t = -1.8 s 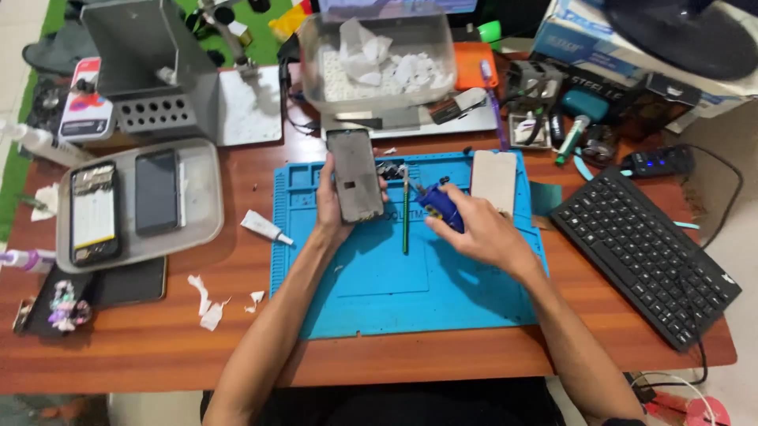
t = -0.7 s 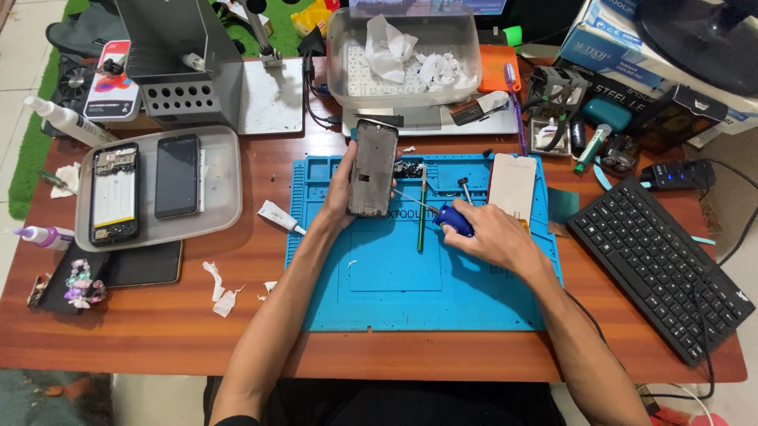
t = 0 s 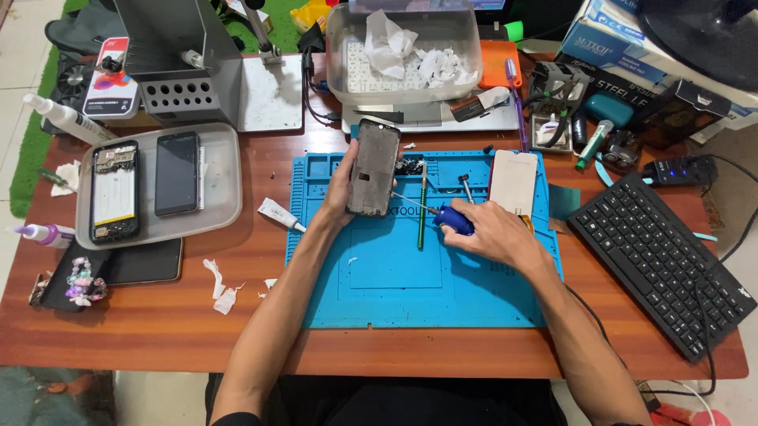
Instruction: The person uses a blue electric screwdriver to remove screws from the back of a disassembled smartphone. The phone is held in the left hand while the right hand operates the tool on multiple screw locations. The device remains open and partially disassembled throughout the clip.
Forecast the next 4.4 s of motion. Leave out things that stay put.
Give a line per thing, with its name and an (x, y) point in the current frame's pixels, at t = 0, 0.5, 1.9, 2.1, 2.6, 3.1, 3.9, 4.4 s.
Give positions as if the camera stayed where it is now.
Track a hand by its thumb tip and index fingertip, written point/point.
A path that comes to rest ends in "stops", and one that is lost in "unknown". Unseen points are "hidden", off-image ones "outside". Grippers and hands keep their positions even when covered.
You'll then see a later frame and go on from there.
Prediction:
gray smartphone frame: (374, 168) (372, 167) (364, 164) (364, 163) (357, 162) (363, 163) (366, 163) (369, 166)
blue electric screwdriver: (455, 220) (455, 222) (454, 227) (453, 228) (450, 228) (445, 233) (439, 235) (433, 239)
left hand: (355, 133)/(398, 153) (351, 135)/(394, 154) (339, 135)/(384, 136) (336, 136)/(379, 133) (326, 139)/(368, 127) (333, 141)/(376, 129) (336, 141)/(380, 130) (340, 144)/(381, 132)
right hand: (438, 228)/(451, 221) (438, 235)/(448, 226) (443, 243)/(446, 231) (440, 241)/(446, 232) (439, 239)/(449, 235) (429, 242)/(441, 238) (426, 248)/(434, 239) (421, 250)/(429, 243)

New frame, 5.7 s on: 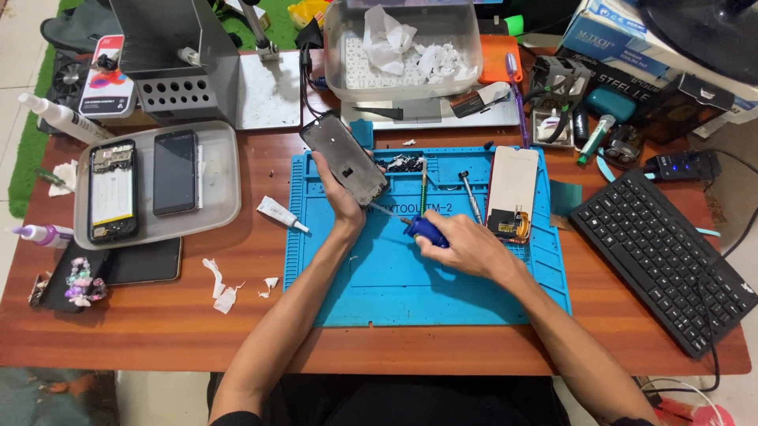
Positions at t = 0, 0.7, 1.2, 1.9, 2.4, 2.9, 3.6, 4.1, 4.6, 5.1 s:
blue electric screwdriver: (429, 232) (450, 210) (451, 210) (446, 212) (446, 216) (439, 225) (436, 229) (434, 230) (427, 237) (452, 210)
left hand: (314, 158)/(356, 134) (310, 154)/(384, 144) (308, 145)/(385, 127) (369, 147)/(379, 157) (365, 165)/(383, 150) (308, 149)/(378, 152) (311, 150)/(379, 153) (311, 150)/(380, 155) (308, 155)/(378, 155) (320, 140)/(377, 126)
right hand: (418, 242)/(422, 238) (434, 220)/(441, 203) (437, 218)/(443, 203) (430, 222)/(442, 204) (431, 223)/(444, 212) (423, 234)/(435, 227) (423, 240)/(434, 230) (422, 242)/(433, 234) (416, 248)/(428, 241) (437, 223)/(451, 210)

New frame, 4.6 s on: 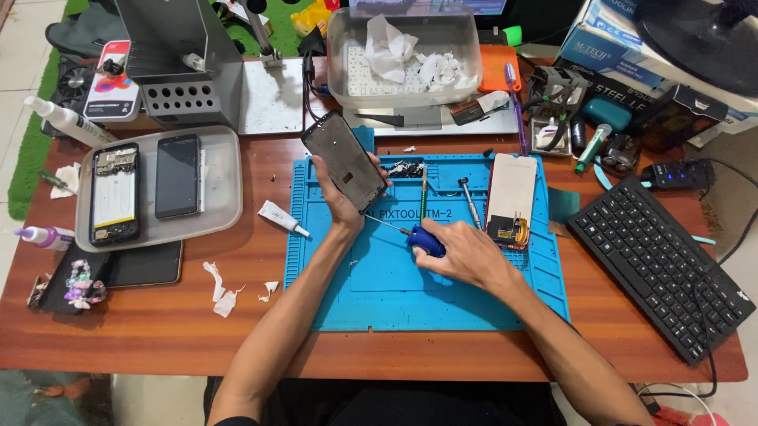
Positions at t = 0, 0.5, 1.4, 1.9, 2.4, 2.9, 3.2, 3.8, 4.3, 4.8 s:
gray smartphone frame: (345, 161) (356, 163) (371, 170) (375, 170) stops
blue electric screwdriver: (426, 243) (451, 216) (457, 213) (455, 214) (452, 219) stops
left hand: (310, 160)/(378, 161) (322, 146)/(378, 132) (347, 146)/(406, 161) (354, 146)/(402, 156) (360, 148)/(404, 158) (364, 148)/(405, 164) stops
right hand: (415, 253)/(427, 247) (436, 229)/(450, 216) (440, 222)/(452, 208) (438, 221)/(450, 210) (436, 227)/(450, 218) (438, 223)/(453, 215) (438, 226)/(451, 216) (438, 232)/(451, 220) stops

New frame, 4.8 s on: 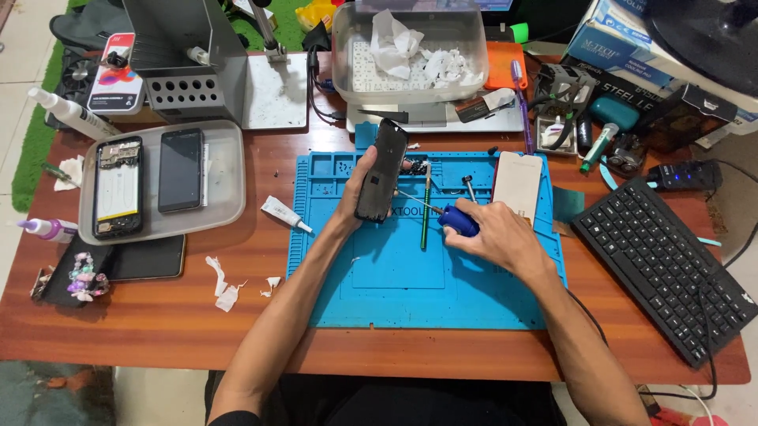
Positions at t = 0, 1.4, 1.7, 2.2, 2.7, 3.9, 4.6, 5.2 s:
blue electric screwdriver: (459, 221) (462, 215) (458, 219) (465, 206) (465, 205) (468, 202) (459, 218) (456, 223)
left hand: (371, 143)/(412, 161) (377, 150)/(415, 164) (375, 147)/(415, 162) (384, 151)/(403, 155) (372, 154)/(385, 150) (356, 148)/(375, 141) (355, 140)/(391, 146) (358, 137)/(396, 152)
right hand: (443, 232)/(456, 217) (445, 224)/(458, 215) (442, 229)/(456, 218) (450, 214)/(463, 203) (450, 212)/(464, 203) (452, 207)/(466, 198) (442, 228)/(454, 216) (440, 237)/(453, 225)

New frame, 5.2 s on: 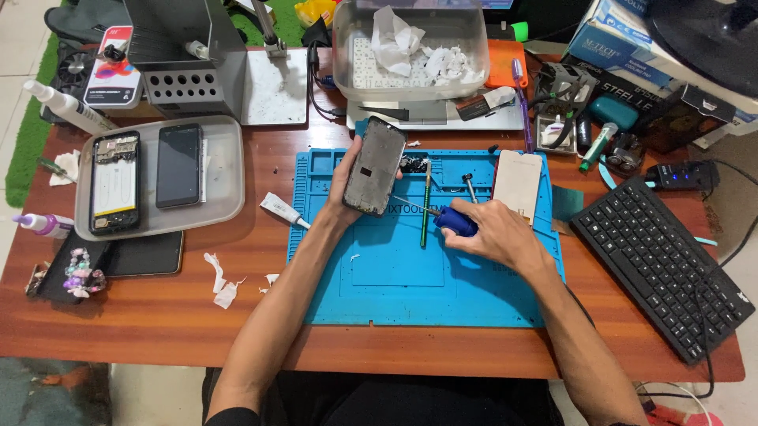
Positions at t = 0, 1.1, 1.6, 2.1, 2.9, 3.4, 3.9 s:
blue electric screwdriver: (456, 221) (458, 222) (455, 227) (453, 231) (443, 234) (440, 236) (437, 238)
left hand: (359, 134)/(397, 149) (361, 134)/(396, 146) (356, 133)/(391, 142) (351, 136)/(386, 143) (345, 142)/(384, 142) (351, 142)/(394, 149) (359, 145)/(400, 152)
right hand: (441, 234)/(453, 223) (444, 235)/(452, 223) (441, 240)/(449, 228) (441, 243)/(445, 232) (429, 247)/(437, 234) (428, 249)/(435, 238) (426, 252)/(431, 242)

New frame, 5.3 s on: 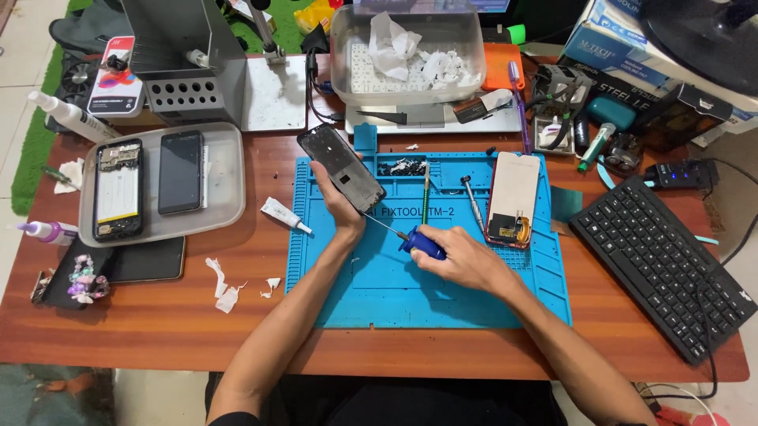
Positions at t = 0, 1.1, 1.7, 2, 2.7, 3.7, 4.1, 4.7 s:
gray smartphone frame: (342, 168) (349, 169) (368, 168) (373, 169) (381, 173) (388, 175) (381, 173) (375, 174)
blue electric screwdriver: (424, 245) (421, 242) (429, 227) (446, 212) (452, 208) (463, 200) (461, 204) (466, 200)
left hand: (309, 169)/(353, 150) (326, 174)/(351, 143) (340, 159)/(379, 145) (345, 150)/(385, 148) (348, 145)/(401, 150) (363, 151)/(408, 162) (362, 148)/(405, 164) (358, 147)/(403, 165)
right hand: (416, 253)/(424, 256) (411, 250)/(413, 250) (418, 233)/(422, 241) (431, 217)/(436, 224) (437, 213)/(443, 215) (448, 203)/(454, 205) (449, 208)/(454, 210) (453, 203)/(458, 201)

